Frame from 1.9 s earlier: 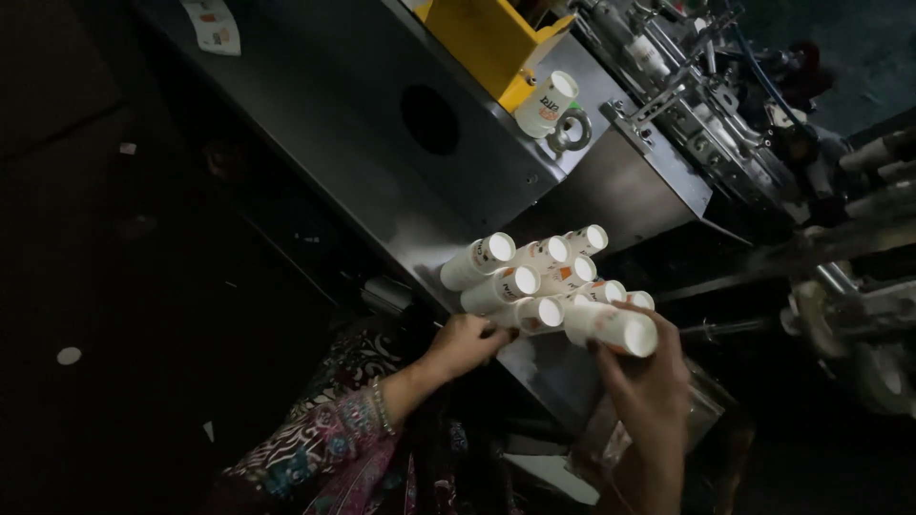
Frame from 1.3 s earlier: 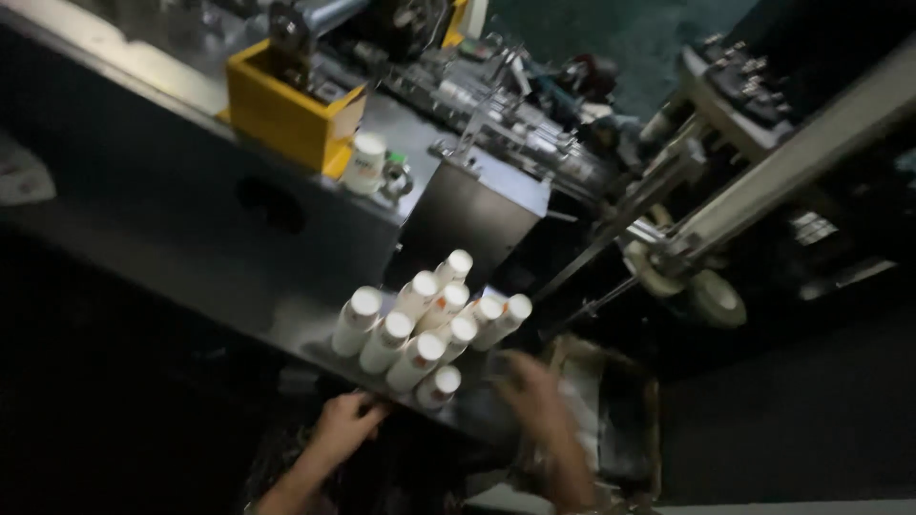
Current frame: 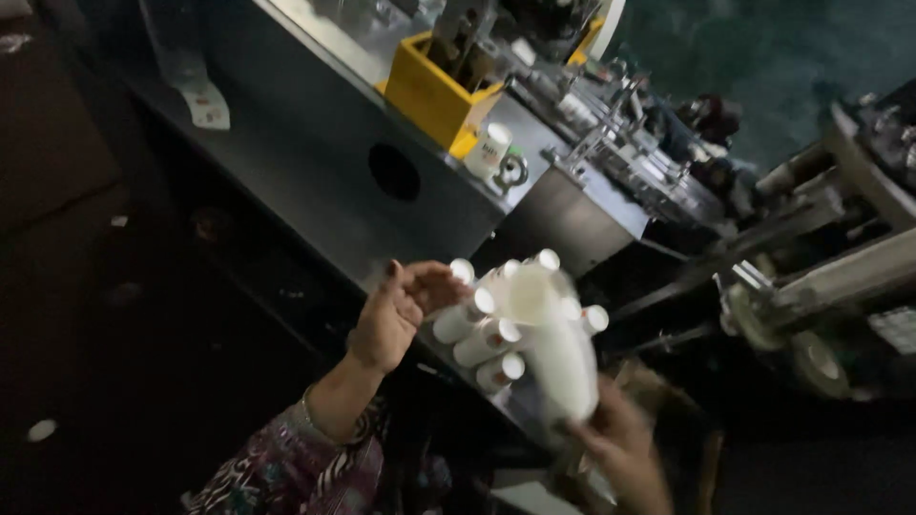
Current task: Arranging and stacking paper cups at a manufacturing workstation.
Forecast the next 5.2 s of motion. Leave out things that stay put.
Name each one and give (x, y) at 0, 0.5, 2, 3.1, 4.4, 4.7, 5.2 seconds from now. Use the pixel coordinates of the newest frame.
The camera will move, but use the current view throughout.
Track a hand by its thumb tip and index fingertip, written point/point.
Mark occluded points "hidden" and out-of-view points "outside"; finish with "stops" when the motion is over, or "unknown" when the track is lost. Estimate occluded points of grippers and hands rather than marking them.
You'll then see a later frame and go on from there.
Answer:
short stack of paper cups: (499, 373) (499, 373) hidden hidden (458, 385) (404, 289) (401, 262)
tall stack of white paper cups: (555, 346) (550, 431) (579, 372) (529, 370) (520, 365) stops
clear plastic sleeve: hidden hidden hidden hidden hidden (625, 414) (534, 452)
left hand: (399, 269)/(449, 281) (463, 381)/(475, 400) (514, 388)/(511, 396) (489, 376)/(482, 382) (461, 408)/(448, 379) (410, 305)/(387, 295) (536, 456)/(538, 416)
right hand: (578, 418)/(586, 374) (512, 443)/(526, 400) (529, 386)/(545, 361) (506, 399)/(512, 385) (585, 432)/(587, 418) (615, 432)/(614, 423) (538, 488)/(524, 469)

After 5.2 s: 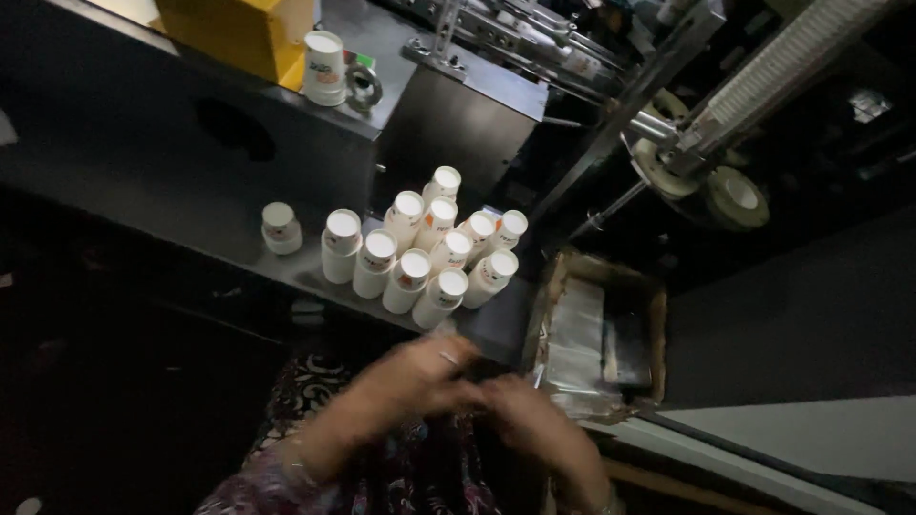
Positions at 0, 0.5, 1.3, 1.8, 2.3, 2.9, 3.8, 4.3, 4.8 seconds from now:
tall stack of white paper cups: (439, 298) (439, 298) (439, 298) (439, 298) (439, 298) (465, 383) (581, 442) hidden hidden
clear plastic sleeve: (479, 379) (482, 357) (494, 402) (479, 418) (478, 327) (465, 383) (581, 442) hidden hidden
clear plastic sleeve: hidden hidden hidden hidden hidden hidden hidden (586, 313) (538, 398)
left hand: (472, 386)/(467, 346) (478, 352)/(478, 353) (468, 388)/(496, 370) (466, 378)/(472, 391) (425, 317)/(432, 310) (426, 342)/(428, 332) (478, 379)/(482, 374) (466, 368)/(464, 372) (496, 368)/(502, 375)
right hand: (499, 408)/(481, 396) (550, 372)/(551, 365) (489, 374)/(482, 354) (482, 373)/(487, 382) (486, 297)/(487, 297) (466, 332)/(468, 324) (589, 443)/(600, 437) (575, 345)/(579, 327) (568, 395)/(559, 392)

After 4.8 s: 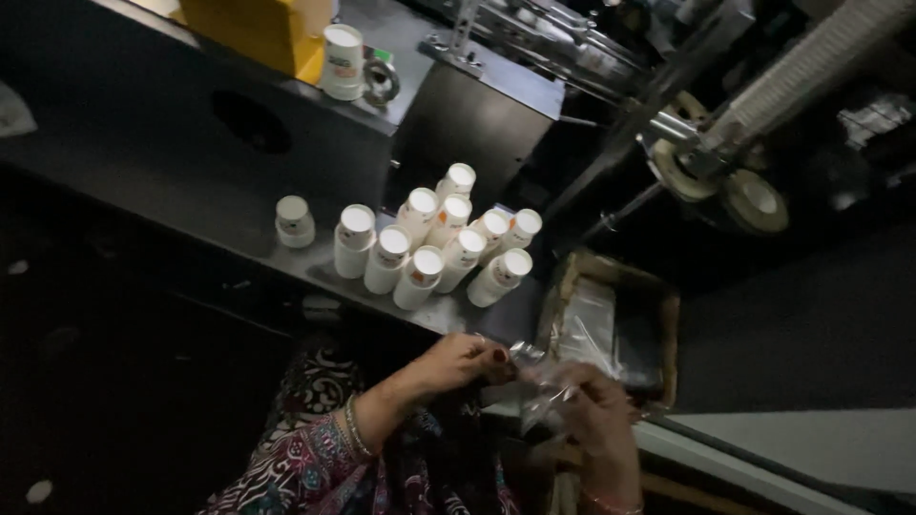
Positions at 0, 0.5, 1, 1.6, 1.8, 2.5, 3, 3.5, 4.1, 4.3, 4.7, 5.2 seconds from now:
stack of white paper cups: (498, 278) (497, 281) (448, 295) (448, 295) (448, 295) (456, 326) (471, 436) (516, 419) hidden hidden hidden hidden
clear plastic sleeve: (541, 386) (472, 403) (464, 391) (471, 411) (477, 405) (491, 310) (470, 426) (515, 419) hidden hidden hidden hidden
smartphone: (640, 348) (640, 348) (640, 348) (640, 348) (640, 348) (640, 348) (640, 348) (640, 348) (629, 344) (623, 339) (632, 337) (631, 341)
left hand: (500, 356)/(505, 363) (468, 375)/(453, 373) (451, 376)/(475, 354) (456, 372)/(454, 391) (472, 394)/(468, 389) (422, 329)/(428, 330) (475, 341)/(484, 335) (502, 393)/(507, 378) (470, 364)/(470, 365) (463, 364)/(464, 366) (468, 365)/(471, 368) (472, 373)/(474, 373)
right hand: (572, 385)/(563, 381) (505, 281)/(520, 269) (485, 344)/(483, 320) (490, 369)/(489, 382) (469, 366)/(480, 371) (467, 319)/(476, 300) (494, 366)/(483, 361) (538, 433)/(532, 410) (640, 317)/(640, 317) (638, 313)/(638, 313) (659, 313)/(651, 310) (663, 317)/(656, 312)

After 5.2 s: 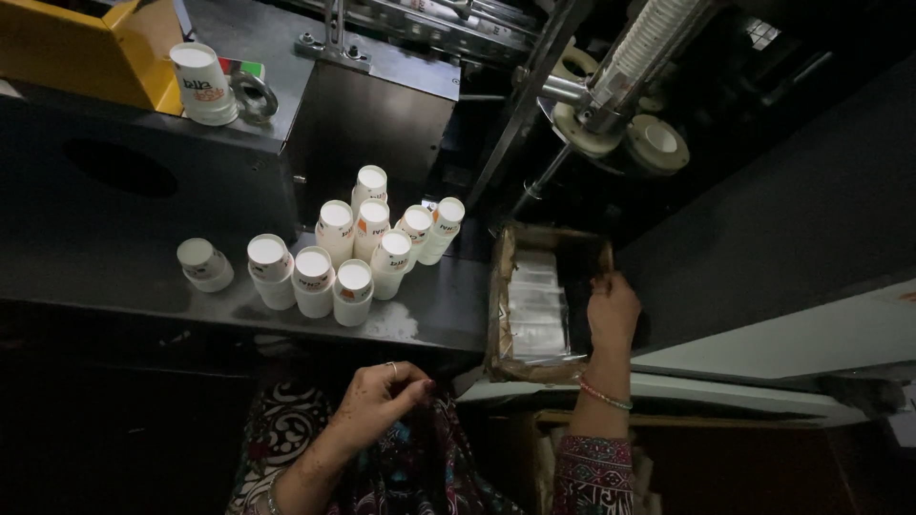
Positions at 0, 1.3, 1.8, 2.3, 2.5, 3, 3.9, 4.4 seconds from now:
smartphone: (578, 312) (568, 286) (571, 298) (571, 298) (569, 295) (566, 291) (576, 295) (571, 311)
right hand: (605, 281)/(598, 277) (551, 296)/(545, 285) (581, 281)/(580, 283) (593, 280)/(594, 267) (584, 276)/(587, 273) (577, 271)/(581, 267) (600, 288)/(597, 287) (509, 311)/(517, 310)

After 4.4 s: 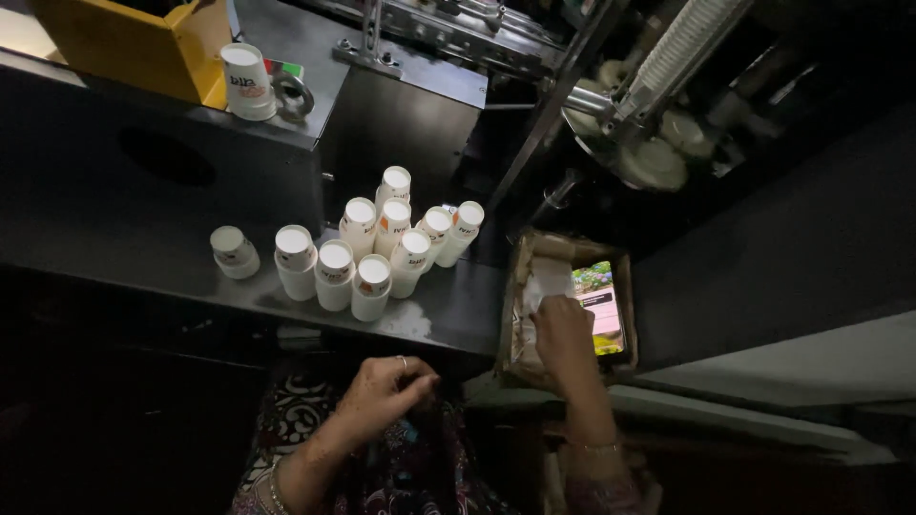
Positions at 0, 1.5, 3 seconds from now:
stack of white paper cups: (409, 263) (405, 282) (396, 308)
clear plastic sleeve: (545, 293) (403, 433) (449, 434)
left hand: (432, 377)/(434, 373) (402, 398)/(395, 398) (414, 385)/(408, 400)
right hand: (531, 315)/(539, 314) (423, 281)/(432, 271) (431, 386)/(437, 389)

